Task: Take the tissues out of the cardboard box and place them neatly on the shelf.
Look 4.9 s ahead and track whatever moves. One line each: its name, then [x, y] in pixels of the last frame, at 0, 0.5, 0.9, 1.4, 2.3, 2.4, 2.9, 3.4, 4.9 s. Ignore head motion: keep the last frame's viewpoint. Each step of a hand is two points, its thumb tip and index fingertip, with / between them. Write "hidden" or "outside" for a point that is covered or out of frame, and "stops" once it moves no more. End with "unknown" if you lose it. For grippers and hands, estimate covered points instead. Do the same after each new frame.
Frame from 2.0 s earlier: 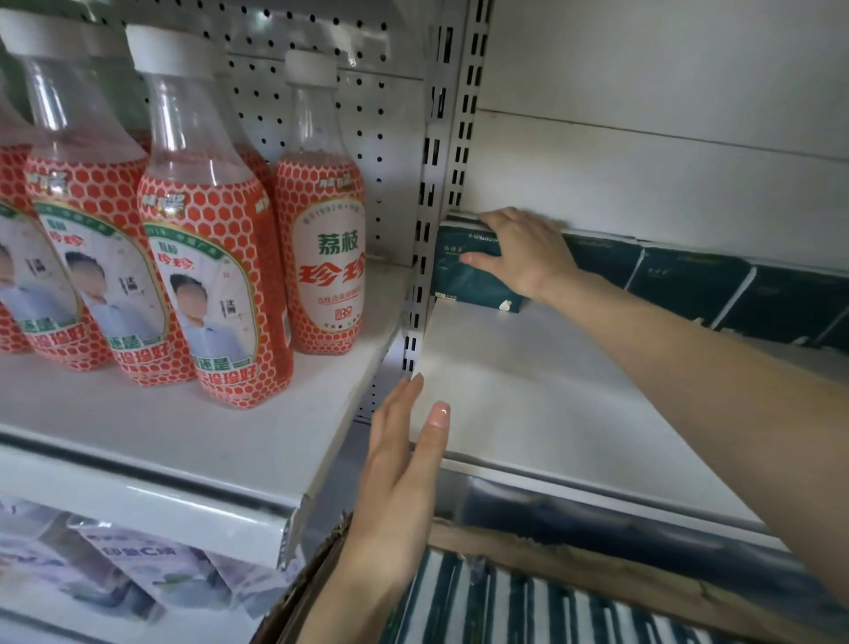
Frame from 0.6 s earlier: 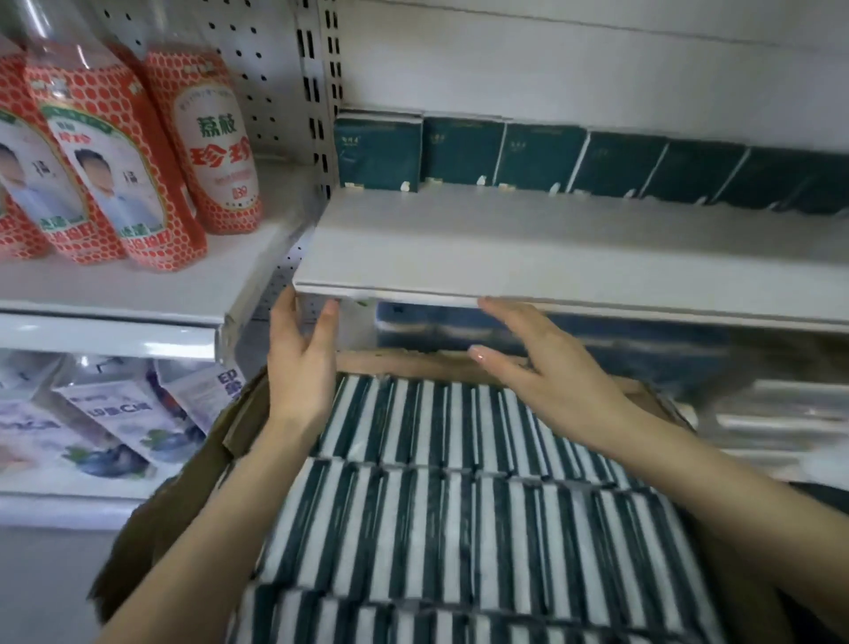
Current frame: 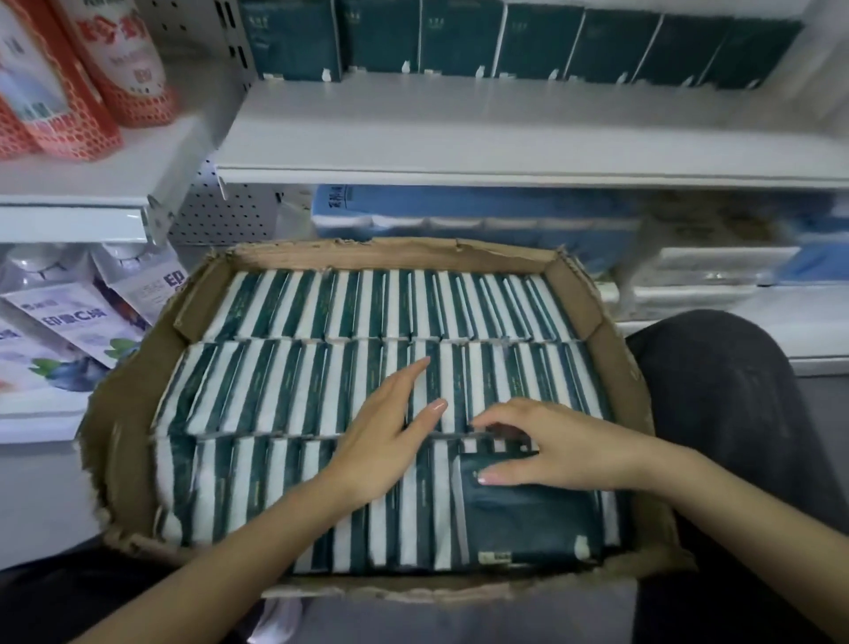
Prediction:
dark green tissue pack: [528, 511] [508, 462] [482, 341] [400, 104] [380, 40] stops
left hand: [444, 398]/[429, 348] [428, 357]/[431, 336] [435, 354]/[436, 331] [345, 143]/[342, 129] [309, 12]/[252, 9] [308, 15]/[248, 11] [337, 64]/[314, 45] [433, 304]/[409, 280] [416, 399]/[388, 373]
right hand: [474, 476]/[461, 423] [472, 451]/[490, 418] [471, 326]/[473, 306] [441, 134]/[445, 104] [400, 50]/[424, 38] [396, 51]/[424, 40] [416, 94]/[433, 83] [459, 339]/[462, 328] [428, 371]/[426, 337]

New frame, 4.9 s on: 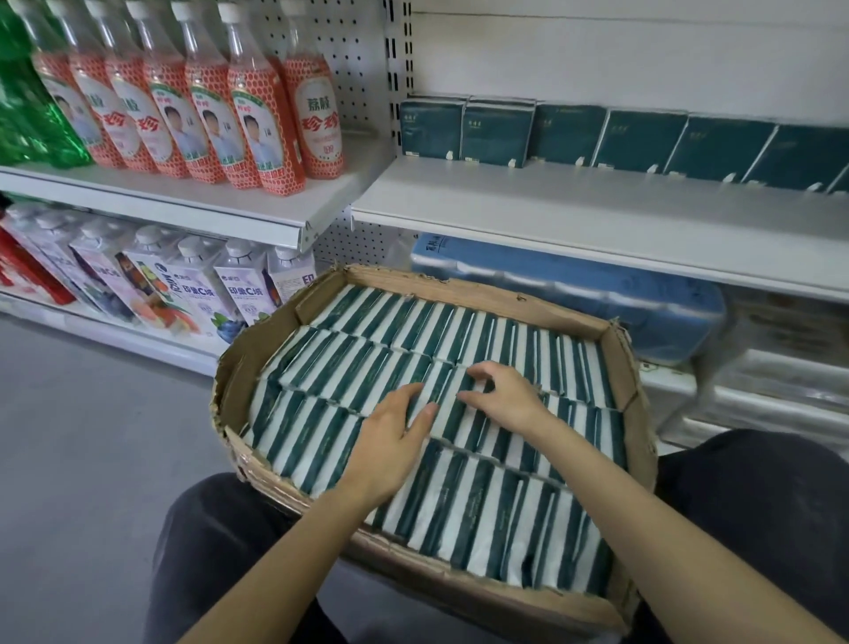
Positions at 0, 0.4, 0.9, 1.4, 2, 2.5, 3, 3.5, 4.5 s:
dark green tissue pack: [464, 414] [453, 406] [454, 407] [454, 410] [450, 395] [480, 254] [575, 161] [581, 151] [568, 135]
left hand: [431, 401]/[422, 379] [422, 414]/[413, 381] [422, 393]/[413, 364] [424, 345]/[415, 337] [420, 332]/[422, 326] [440, 254]/[455, 241] [515, 127]/[525, 139] [503, 131]/[489, 132] [510, 147]/[488, 132]
right hand: [456, 390]/[466, 365] [449, 380]/[459, 360] [453, 369]/[460, 372] [447, 373]/[462, 372] [446, 352]/[459, 354] [515, 215]/[521, 225] [587, 173]/[613, 152] [587, 172]/[616, 139] [578, 155]/[606, 147]

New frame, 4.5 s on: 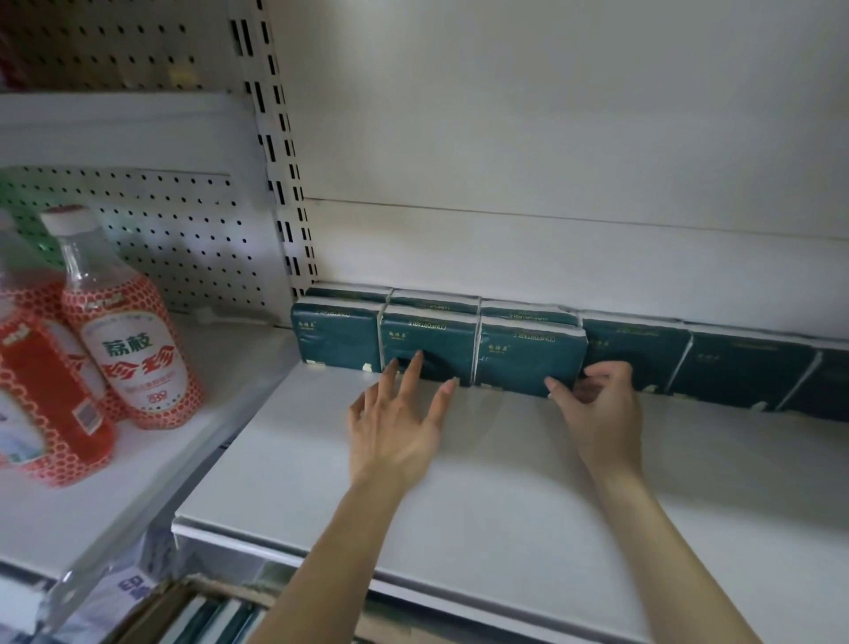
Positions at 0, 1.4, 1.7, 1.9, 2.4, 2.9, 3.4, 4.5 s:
dark green tissue pack: hidden outside outside outside outside outside [810, 562] [642, 374]
left hand: [446, 384]/[417, 345] outside outside outside outside outside [693, 565]/[592, 427] [548, 381]/[549, 314]
right hand: [546, 380]/[584, 371] outside outside outside outside outside [825, 577]/outside [636, 402]/[703, 358]

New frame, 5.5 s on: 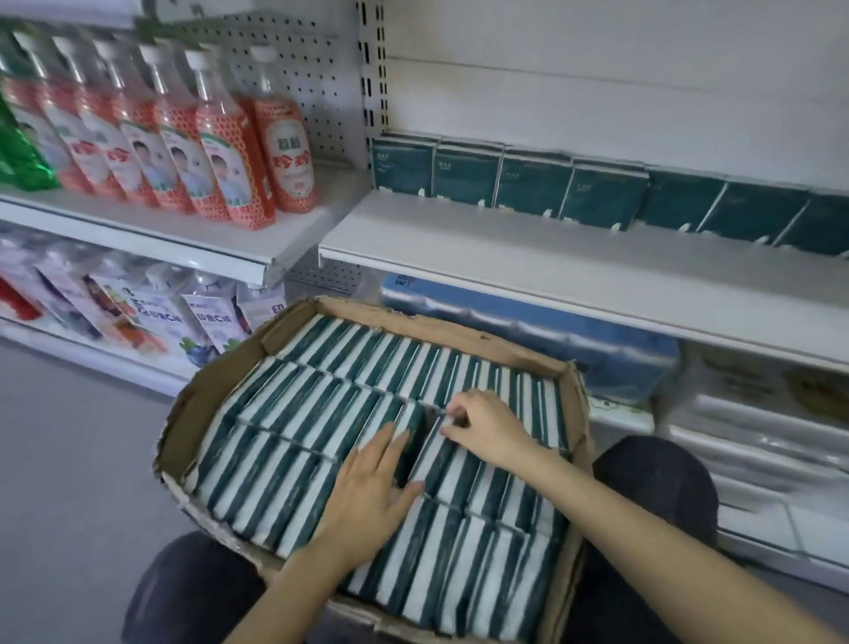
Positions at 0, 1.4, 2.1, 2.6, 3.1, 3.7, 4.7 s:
dark green tissue pack: [435, 458] [433, 466] [426, 425] [458, 366] [588, 247] [679, 217] [680, 208]
left hand: [425, 479]/[406, 424] [393, 454]/[381, 421] [396, 360]/[394, 352] [430, 369]/[418, 344] [530, 234]/[518, 213] [623, 181]/[607, 167] [526, 257]/[506, 238]
right hand: [439, 426]/[446, 415] [438, 427]/[444, 429] [432, 376]/[448, 378] [493, 331]/[498, 346] [613, 247]/[632, 225] [702, 220]/[727, 199] [555, 274]/[576, 242]

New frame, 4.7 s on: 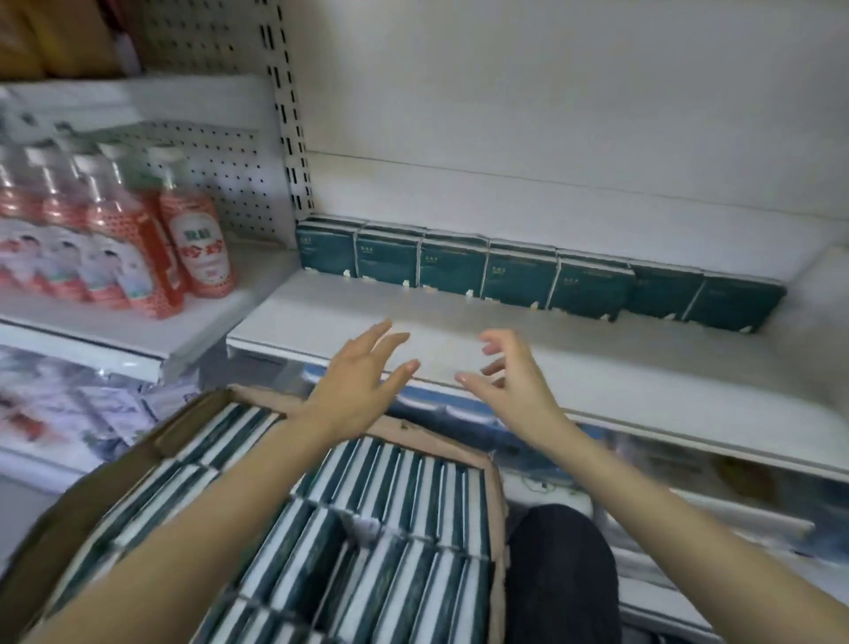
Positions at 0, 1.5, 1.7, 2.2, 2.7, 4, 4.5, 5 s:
dark green tissue pack: [371, 588] [354, 567] [355, 516] [527, 398] [704, 361] [665, 302] stops
left hand: [419, 360]/[408, 333] [295, 623]/[292, 565] [316, 585]/[308, 520] [486, 404]/[480, 370] [587, 325]/[576, 310] [617, 330]/[598, 301] [602, 354]/[587, 325] [395, 455]/[383, 423]
right hand: [456, 372]/[476, 338] [374, 517]/[387, 528] [388, 460]/[397, 473] [541, 399]/[575, 353] [727, 369]/[762, 345] [658, 321]/[682, 311] [671, 336]/[676, 325] [431, 438]/[432, 432]

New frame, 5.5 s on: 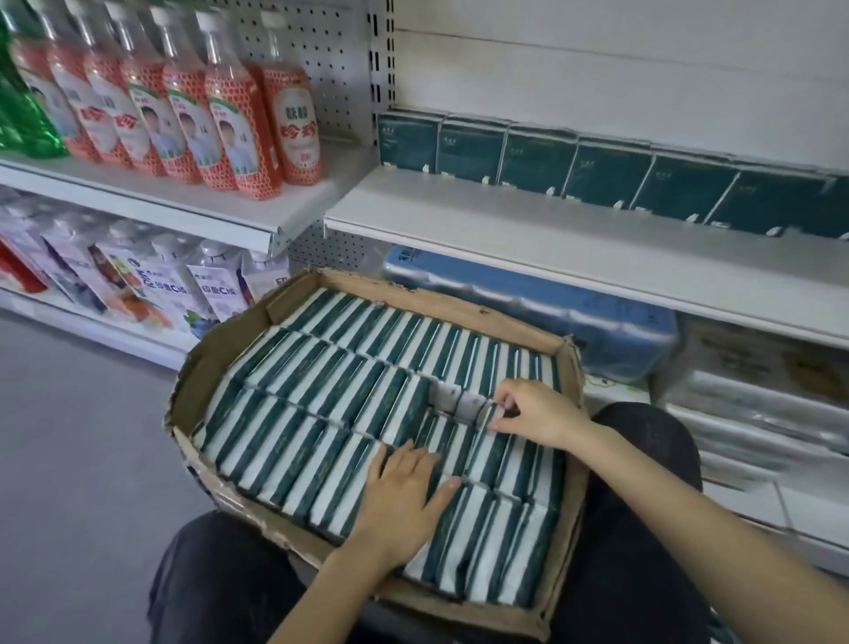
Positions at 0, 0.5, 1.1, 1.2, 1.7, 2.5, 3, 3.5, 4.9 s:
dark green tissue pack: [487, 449] [487, 453] [485, 450] [479, 438] [506, 308] outside outside outside hidden
left hand: [458, 473]/[441, 446] [443, 471]/[439, 455] [441, 459]/[439, 470] [435, 454]/[440, 470] [472, 329]/[461, 302] [787, 169]/[753, 165] [764, 198]/[747, 186] [747, 194]/[740, 173] [376, 478]/[350, 421]
right hand: [485, 427]/[496, 405] [485, 424]/[499, 411] [488, 416]/[497, 413] [487, 402]/[498, 404] [533, 299]/[543, 290] outside outside outside [399, 414]/[414, 377]

